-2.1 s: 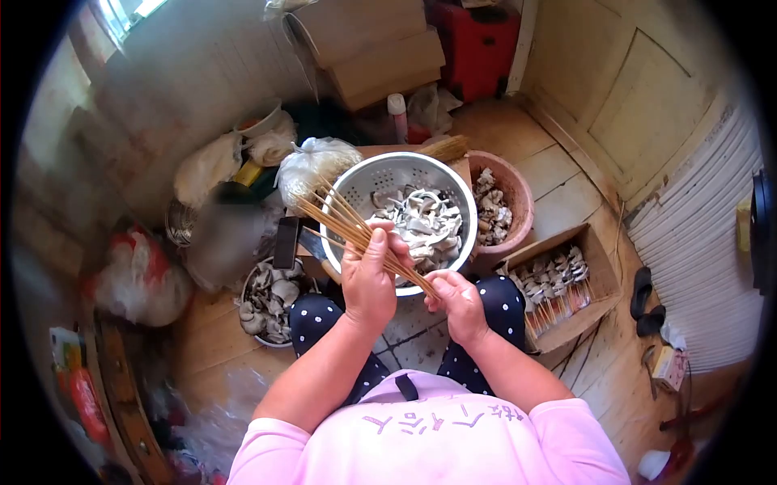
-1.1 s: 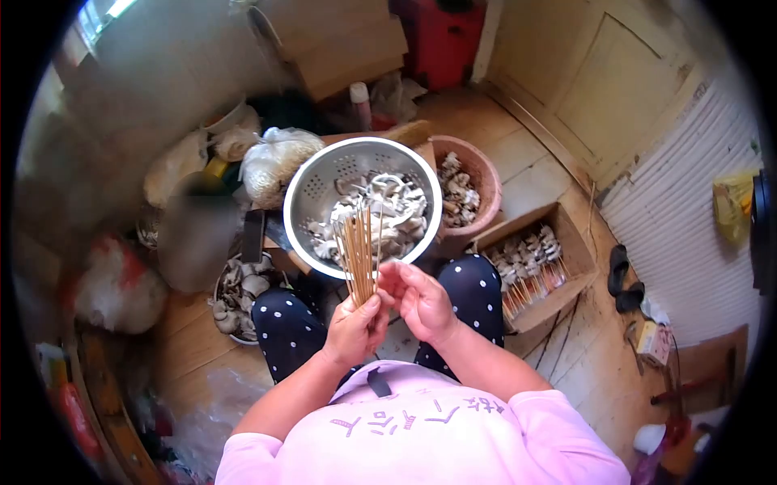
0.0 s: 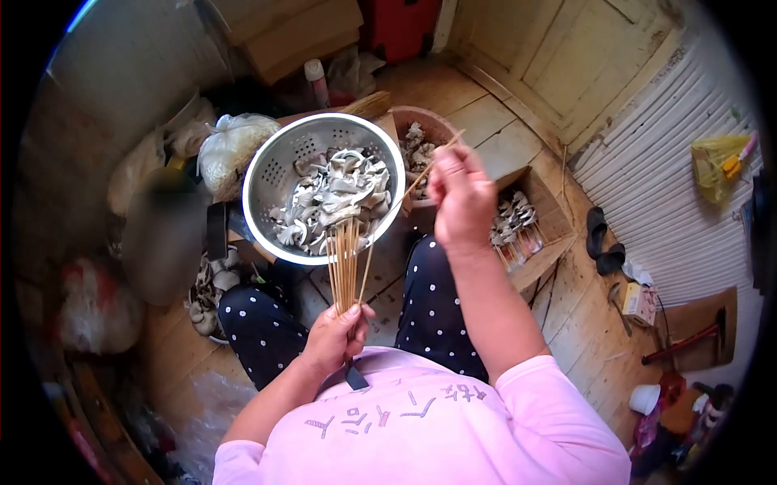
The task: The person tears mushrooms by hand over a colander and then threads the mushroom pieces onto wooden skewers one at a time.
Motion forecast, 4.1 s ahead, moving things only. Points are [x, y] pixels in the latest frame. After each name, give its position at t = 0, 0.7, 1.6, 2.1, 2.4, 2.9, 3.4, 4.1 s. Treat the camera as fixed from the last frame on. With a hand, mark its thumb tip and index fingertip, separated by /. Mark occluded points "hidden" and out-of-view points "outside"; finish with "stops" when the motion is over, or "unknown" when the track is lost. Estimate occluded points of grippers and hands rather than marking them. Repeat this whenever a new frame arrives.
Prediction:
bundle of wooden skewers: [345, 276] [315, 269] [309, 267] [315, 255] [311, 258] [351, 145] [378, 116] [347, 150]
left hand: [355, 305]/[368, 314] [322, 278]/[342, 285] [339, 277]/[349, 279] [339, 267]/[354, 280] [311, 239]/[323, 257] [296, 182]/[301, 179] [363, 198]/[355, 190] [273, 147]/[281, 146]
right hand: [441, 154]/[438, 157] [363, 332]/[351, 329] [364, 265]/[331, 272] [347, 303]/[344, 317] [336, 302]/[329, 310] [361, 181]/[349, 177] [370, 136]/[370, 135] [355, 180]/[356, 177]

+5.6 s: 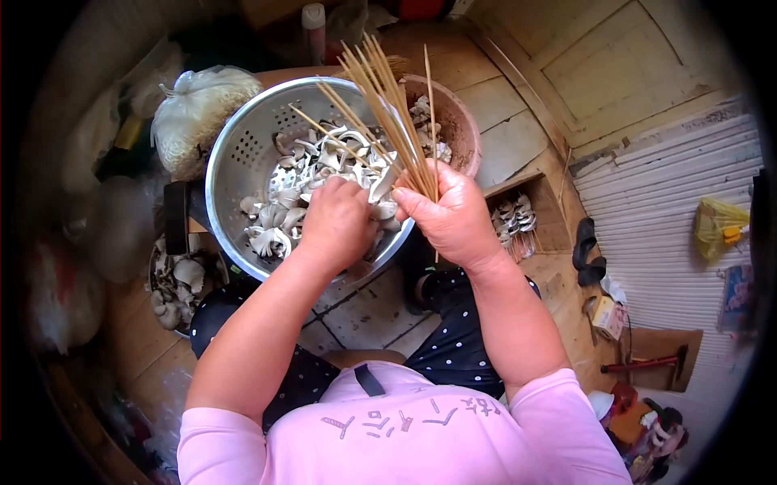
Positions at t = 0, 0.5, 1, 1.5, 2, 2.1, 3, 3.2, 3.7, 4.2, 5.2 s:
bundle of wooden skewers: [401, 131] [420, 131] [392, 144] [387, 146] [382, 144] [383, 136] [429, 110] [404, 132] [389, 150] [389, 151] [374, 160]
single wooden skewer: [350, 149] [364, 146] [347, 165] [347, 168] [345, 167] [342, 157] [371, 123] [347, 153] [347, 180] [344, 175] [332, 180]
oyster mushroom piece: [382, 183] [400, 185] hidden hidden hidden hidden hidden hidden hidden hidden hidden
oyster mushroom piece: hidden [358, 158] [297, 119] [294, 123] [373, 187] [372, 181] [392, 142] [371, 168] [363, 188] [368, 189] hidden
oyster mushroom piece: hidden hidden hidden hidden hidden hidden hidden [316, 163] [311, 146] [293, 131] [354, 198]
left hand: [370, 223]/[366, 206] [349, 165]/[352, 160] [280, 133]/[294, 135] [280, 132]/[287, 136] [355, 175]/[356, 179] [346, 167]/[346, 166] [337, 175]/[337, 175] [295, 140]/[301, 138] [291, 141]/[283, 138] [278, 138]/[275, 130] [263, 142]/[251, 135]
right hand: [400, 191]/[397, 181] [419, 192]/[414, 181] [400, 201]/[399, 195] [398, 204]/[394, 192] [384, 201]/[384, 189] [387, 195]/[385, 185] [422, 173]/[418, 169] [406, 193]/[401, 188] [395, 207]/[390, 199] [397, 211]/[395, 203] [384, 219]/[385, 206]

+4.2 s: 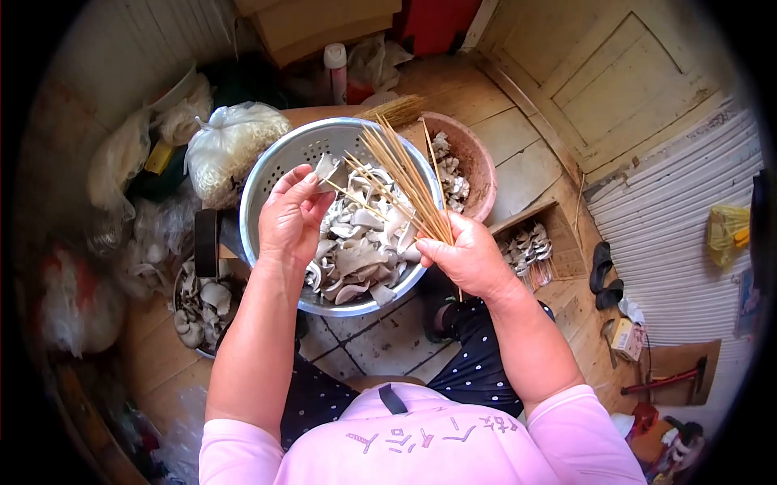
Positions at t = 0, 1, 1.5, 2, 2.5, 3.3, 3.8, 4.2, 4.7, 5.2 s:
bundle of wooden skewers: [412, 189] [399, 197] [395, 200] [398, 195] [399, 197] [398, 197] [395, 198] [397, 200] [398, 195] [416, 179]
single wooden skewer: [373, 211] [362, 215] [361, 220] [363, 215] [363, 217] [357, 215] [354, 217] [357, 219] [358, 212] [371, 194]
oyster mushroom piece: [325, 170] [381, 231] [377, 233] [380, 231] [380, 232] [378, 232] [376, 234] [378, 235] [380, 230] [392, 213]
oyster mushroom piece: hidden [309, 166] [312, 172] [319, 171] [330, 180] [365, 217] [364, 218] [366, 219] [367, 215] [380, 198]
oyster mushroom piece: hidden hidden hidden hidden hidden [315, 172] [307, 169] [313, 172] [351, 197] [363, 181]
left hand: [313, 176]/[309, 168] [299, 179]/[287, 172] [307, 186]/[294, 179] [297, 184]/[300, 168] [322, 186]/[322, 188] [305, 186]/[301, 168] [290, 181]/[291, 170] [298, 181]/[301, 170] [344, 205]/[344, 194] [368, 269]/[361, 257]
right hand: [419, 242]/[417, 235] [408, 249]/[408, 238] [401, 251]/[402, 245] [403, 247]/[403, 238] [405, 249]/[405, 241] [405, 249]/[405, 242] [402, 251]/[402, 244] [403, 252]/[403, 245] [405, 247]/[405, 241] [416, 236]/[413, 224]

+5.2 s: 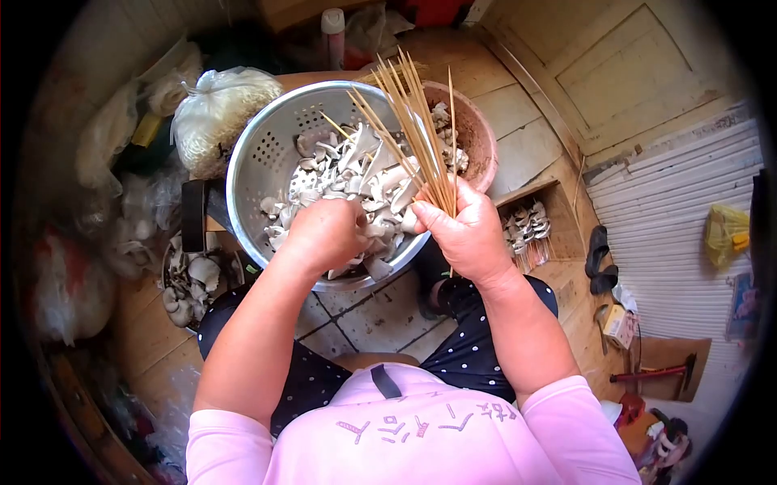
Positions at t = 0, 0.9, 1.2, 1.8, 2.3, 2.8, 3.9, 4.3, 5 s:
bundle of wooden skewers: [421, 143] [398, 161] [399, 162] [395, 166] [411, 145] [432, 139] [413, 153] [427, 139] [506, 129]
single wooden skewer: [370, 158] [354, 182] [354, 181] [355, 184] [366, 162] [385, 154] [365, 170] [379, 154] [459, 116]
oyster mushroom piece: [380, 162] [364, 185] [366, 185] [366, 186] [374, 166] [392, 157] [376, 170] [386, 157] [454, 123]
oyster mushroom piece: [362, 143] [343, 167] [346, 167] [348, 168] [359, 149] [375, 141] [358, 154] [370, 139] [443, 102]
oyster mushroom piece: hidden [317, 127] [302, 126] [323, 140] [343, 131] [361, 122] [341, 136] [356, 120] [433, 77]
left hand: [364, 241]/[356, 228] [293, 138]/[299, 129] [282, 137]/[289, 132] [311, 146]/[312, 146] [299, 142]/[312, 147] [346, 180]/[344, 170] [322, 167]/[329, 173] [313, 159]/[320, 153] [385, 135]/[368, 105]
right hand: [419, 206]/[416, 192] [407, 222]/[406, 213] [408, 222]/[408, 211] [408, 221]/[409, 212] [416, 207]/[413, 196] [428, 201]/[426, 192] [416, 211]/[415, 199] [423, 202]/[419, 194] [480, 181]/[480, 179]

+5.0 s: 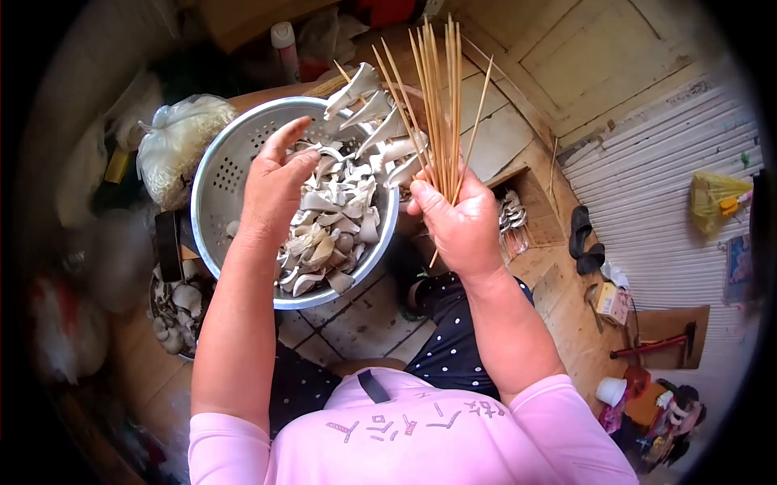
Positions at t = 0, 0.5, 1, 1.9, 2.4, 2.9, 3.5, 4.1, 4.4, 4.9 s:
bundle of wooden skewers: [442, 127] [380, 131] [352, 144] [410, 102] [394, 94] [377, 100] [364, 134] [339, 138] [349, 129] [352, 141]
single wooden skewer: [382, 124] [349, 153] [339, 160] [362, 171] [362, 171] [362, 171] [362, 171] hidden hidden hidden
left hand: [319, 153]/[304, 123] [291, 179]/[293, 170] [292, 182]/[295, 172] [395, 288]/[393, 277] [387, 265]/[391, 273] [384, 249]/[381, 249] [371, 262]/[370, 250] [374, 277]/[372, 260] [314, 212]/[316, 206] [313, 221]/[312, 215]
right hand: [419, 187]/[419, 184] [387, 172]/[385, 169] [369, 174]/[375, 165] [402, 140]/[394, 151] [383, 134]/[376, 147] [372, 144]/[370, 155] [388, 178]/[390, 175] [369, 169]/[369, 167] [369, 172]/[376, 168] [368, 191]/[366, 194]

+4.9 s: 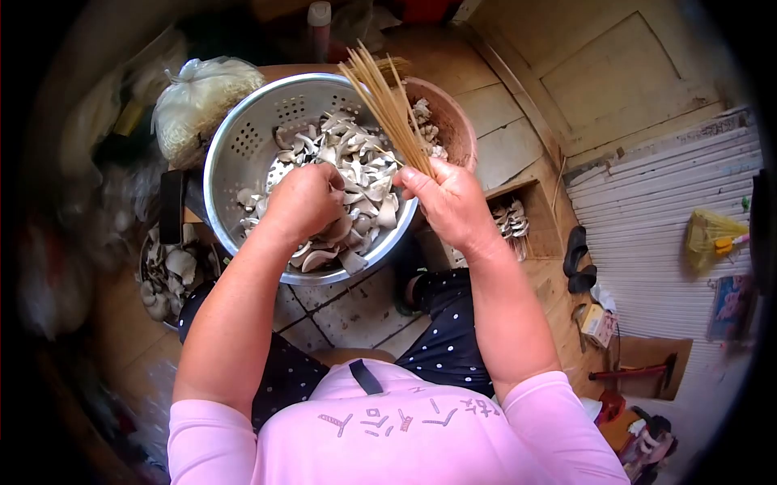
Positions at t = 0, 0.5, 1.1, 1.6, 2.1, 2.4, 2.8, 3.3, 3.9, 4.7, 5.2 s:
bundle of wooden skewers: [396, 121] [375, 134] [348, 147] [396, 106] [435, 91] [362, 129] [360, 144] [361, 138] [351, 147] [347, 167] [329, 158]
oyster mushroom piece: hidden hidden [361, 206] [362, 193] [337, 142] [311, 125] [302, 127] [285, 104] [281, 106] [343, 141] [305, 118]
left hand: [336, 197]/[335, 191] [327, 225]/[327, 213] [358, 215]/[352, 203] [360, 206]/[351, 198] [321, 158]/[318, 138] [303, 148]/[300, 125] [294, 127]/[297, 122] [271, 122]/[278, 114] [276, 122]/[277, 114] [321, 158]/[330, 143] [288, 135]/[292, 125]
right hand: [406, 172]/[400, 176] [395, 183]/[393, 191] [376, 201]/[378, 193] [383, 183]/[383, 183] [434, 134]/[434, 137] [391, 177]/[385, 184] [385, 188]/[383, 198] [393, 190]/[392, 193] [381, 197]/[384, 209] [359, 206]/[360, 220] [364, 196]/[359, 186]

